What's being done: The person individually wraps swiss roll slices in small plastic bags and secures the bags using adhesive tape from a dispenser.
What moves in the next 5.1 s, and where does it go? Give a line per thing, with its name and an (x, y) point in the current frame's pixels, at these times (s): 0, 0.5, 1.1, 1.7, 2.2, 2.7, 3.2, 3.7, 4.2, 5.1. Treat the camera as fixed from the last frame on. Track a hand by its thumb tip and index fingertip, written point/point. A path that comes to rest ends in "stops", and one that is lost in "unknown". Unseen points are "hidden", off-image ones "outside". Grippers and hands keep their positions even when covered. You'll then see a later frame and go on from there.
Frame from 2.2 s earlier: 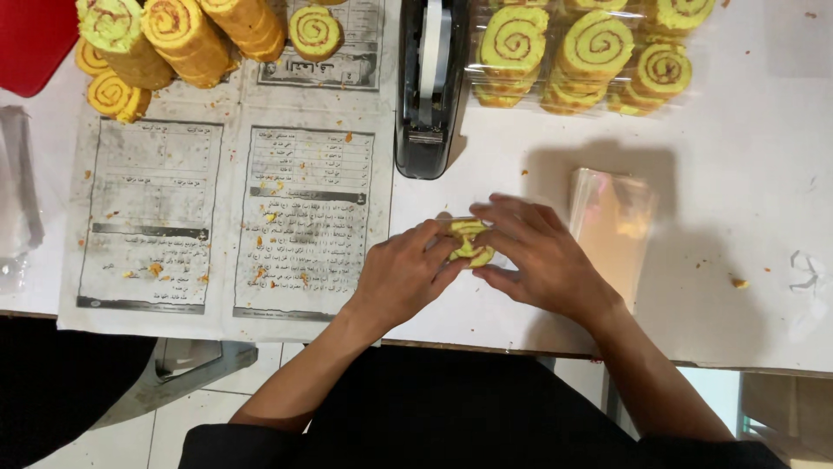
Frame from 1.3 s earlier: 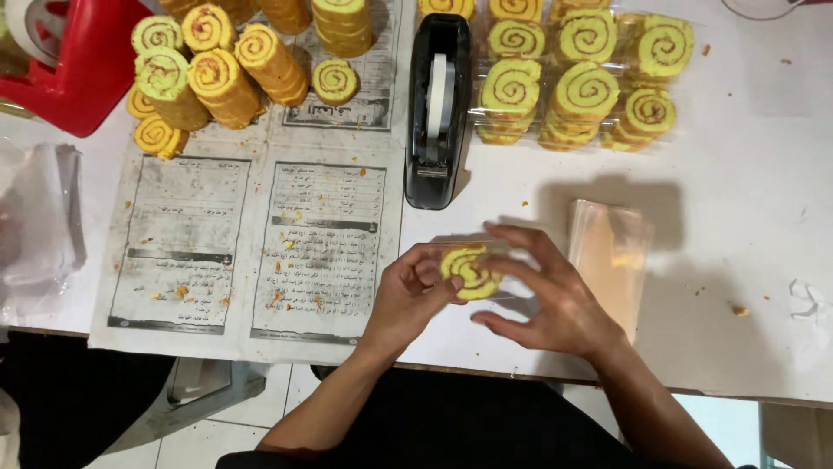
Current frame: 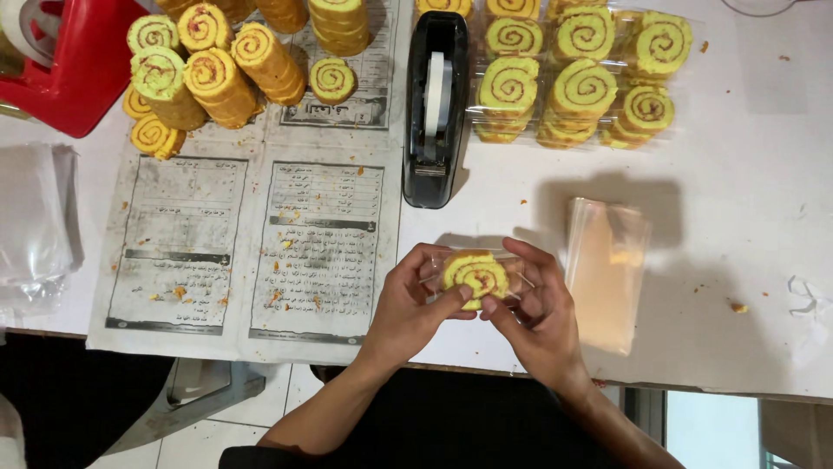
yellow swiss roll slice in clear wrapper: (475, 279) (474, 283) (470, 280) (441, 274) (437, 273) (437, 271) (451, 270) (458, 269) stops
left hand: (472, 289)/(460, 265) (472, 294)/(459, 260) (467, 297)/(455, 256) (436, 283)/(425, 260) (432, 286)/(422, 260) (430, 283)/(426, 244) (411, 149)/(411, 159) (424, 163)/(409, 182) (427, 153)/(397, 176) (426, 191)/(426, 203)
right hand: (483, 303)/(506, 243) (501, 291)/(500, 247) (497, 283)/(496, 255) (458, 276)/(459, 252) (456, 276)/(454, 244) (450, 272)/(453, 241) (464, 273)/(468, 242) (471, 272)/(475, 241) stops

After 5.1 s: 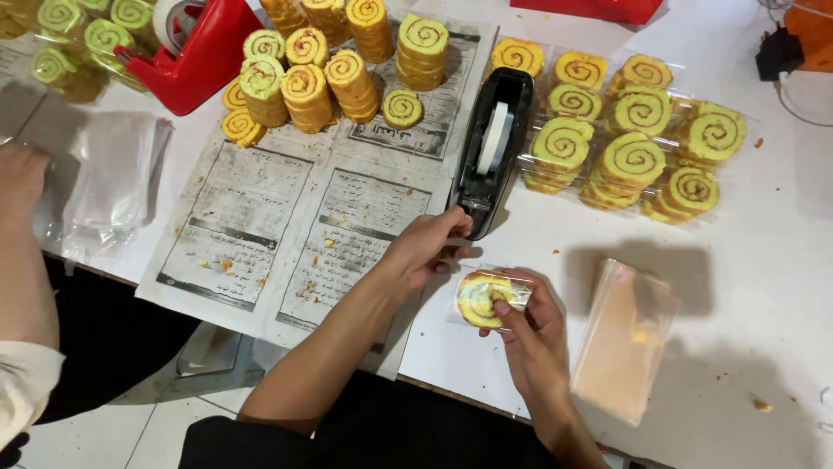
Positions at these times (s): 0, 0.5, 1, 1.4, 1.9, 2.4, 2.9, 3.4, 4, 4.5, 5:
yellow swiss roll slice in clear wrapper: (485, 298) (492, 297) (489, 300) (497, 296) (498, 292) (493, 292) (492, 292) (487, 297) (508, 317) (517, 322) (520, 325)
small piece of clear adhesive tape: hidden hidden (469, 215) (454, 256) (474, 292) (480, 298) (484, 301) hidden hidden hidden hidden
left hand: (469, 220)/(466, 230) (475, 217)/(476, 227) (472, 227)/(469, 236) (453, 251)/(456, 258) (471, 300)/(467, 299) (478, 306)/(473, 305) (479, 309)/(469, 304) (480, 318)/(466, 246) (505, 315)/(513, 292) (512, 320)/(516, 298) (514, 323)/(515, 304)
right hand: (497, 302)/(505, 276) (505, 301)/(515, 275) (501, 303)/(510, 276) (507, 303)/(521, 275) (507, 298)/(524, 270) (501, 298)/(518, 272) (500, 300)/(518, 272) (495, 306)/(514, 273) (512, 326)/(536, 293) (504, 338)/(541, 295) (508, 336)/(535, 295)

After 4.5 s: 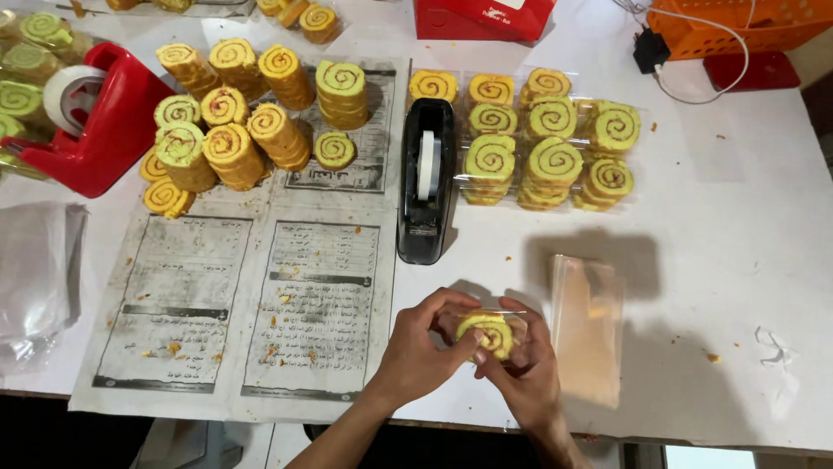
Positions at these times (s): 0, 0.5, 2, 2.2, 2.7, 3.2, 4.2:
yellow swiss roll slice in clear wrapper: (484, 336) (487, 339) (639, 178) (632, 175) (618, 172) stops
left hand: (479, 335)/(478, 313) (482, 338)/(479, 319) (577, 283)/(580, 273) (578, 292)/(583, 283) (583, 309)/(587, 298) (588, 322)/(589, 317) (574, 405)/(568, 369)
right hand: (476, 354)/(502, 303) (480, 351)/(496, 305) (641, 187)/(653, 173) (632, 185)/(650, 172) (624, 183)/(658, 161) (624, 181)/(646, 167) (599, 394)/(607, 368)

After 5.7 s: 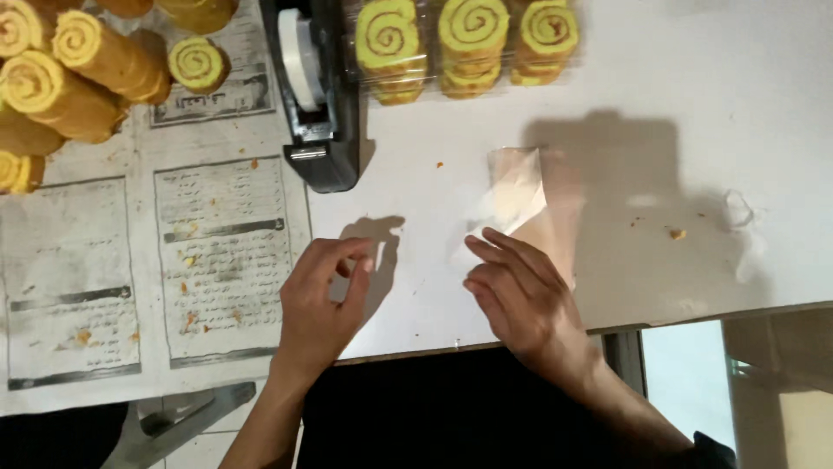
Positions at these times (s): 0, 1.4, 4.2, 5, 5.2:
yellow swiss roll slice: (197, 64) (197, 64) (194, 86) (347, 277) (358, 262)
clear plastic wrapper: (505, 208) (369, 252) hidden (347, 258) (347, 258)
left hand: (370, 259)/(372, 239) (365, 270)/(365, 268) (238, 95)/(187, 71) (396, 293)/(359, 235) (410, 272)/(361, 228)
right hand: (466, 278)/(471, 281) (404, 300)/(403, 285) unknown

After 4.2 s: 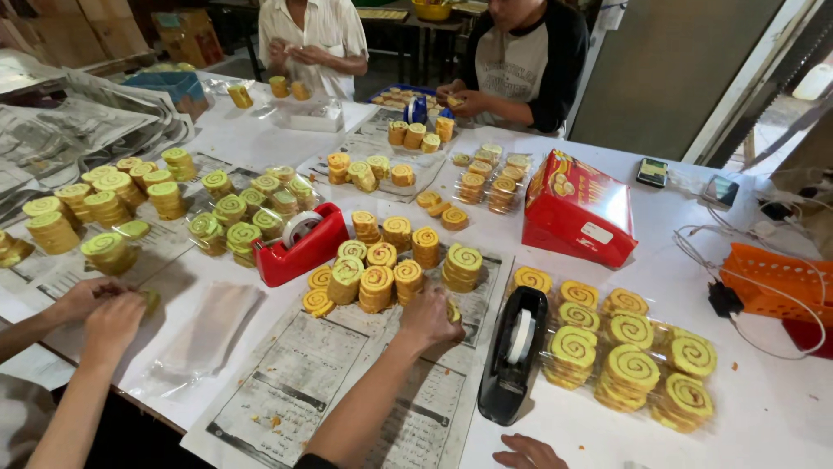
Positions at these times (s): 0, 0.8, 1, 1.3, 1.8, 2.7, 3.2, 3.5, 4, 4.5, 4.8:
yellow swiss roll slice: (450, 313) outside (533, 467) outside outside outside outside outside outside outside (565, 437)
clear plastic wrapper: hidden (533, 458) (533, 458) (533, 458) (533, 458) outside outside outside outside (549, 460) (565, 429)
left hand: (462, 326)/(441, 302) outside/(524, 452) outside/(516, 451) outside outside outside outside outside outside (535, 461)/(539, 458) (548, 412)/(564, 420)

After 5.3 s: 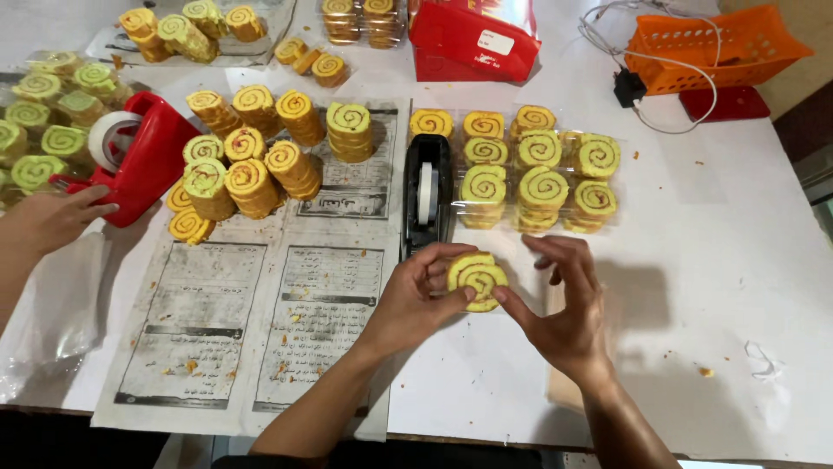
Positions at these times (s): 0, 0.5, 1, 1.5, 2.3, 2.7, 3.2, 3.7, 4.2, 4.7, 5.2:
yellow swiss roll slice: (476, 281) (472, 298) (454, 305) (425, 315) (425, 335) (426, 336) (424, 342) (424, 329) (416, 325) (427, 331) (435, 336)
clear plastic wrapper: (476, 280) (475, 294) (460, 300) (437, 305) (441, 322) (441, 325) (431, 334) (428, 322) (430, 318) (438, 323) (443, 326)
left hand: (475, 296)/(476, 251) (473, 306)/(475, 268) (456, 310)/(455, 269) (432, 319)/(423, 280) (433, 339)/(422, 291) (433, 336)/(423, 293) (433, 341)/(422, 298) (426, 333)/(419, 289) (423, 335)/(408, 288) (433, 343)/(416, 291) (442, 349)/(424, 296)
right hand: (495, 288)/(524, 248) (480, 309)/(482, 263) (465, 314)/(463, 276) (468, 309)/(466, 286) (444, 340)/(439, 294) (442, 323)/(439, 303) (450, 331)/(440, 331) (444, 347)/(438, 326) (474, 316)/(477, 318) (463, 328)/(471, 331) (468, 333)/(476, 332)

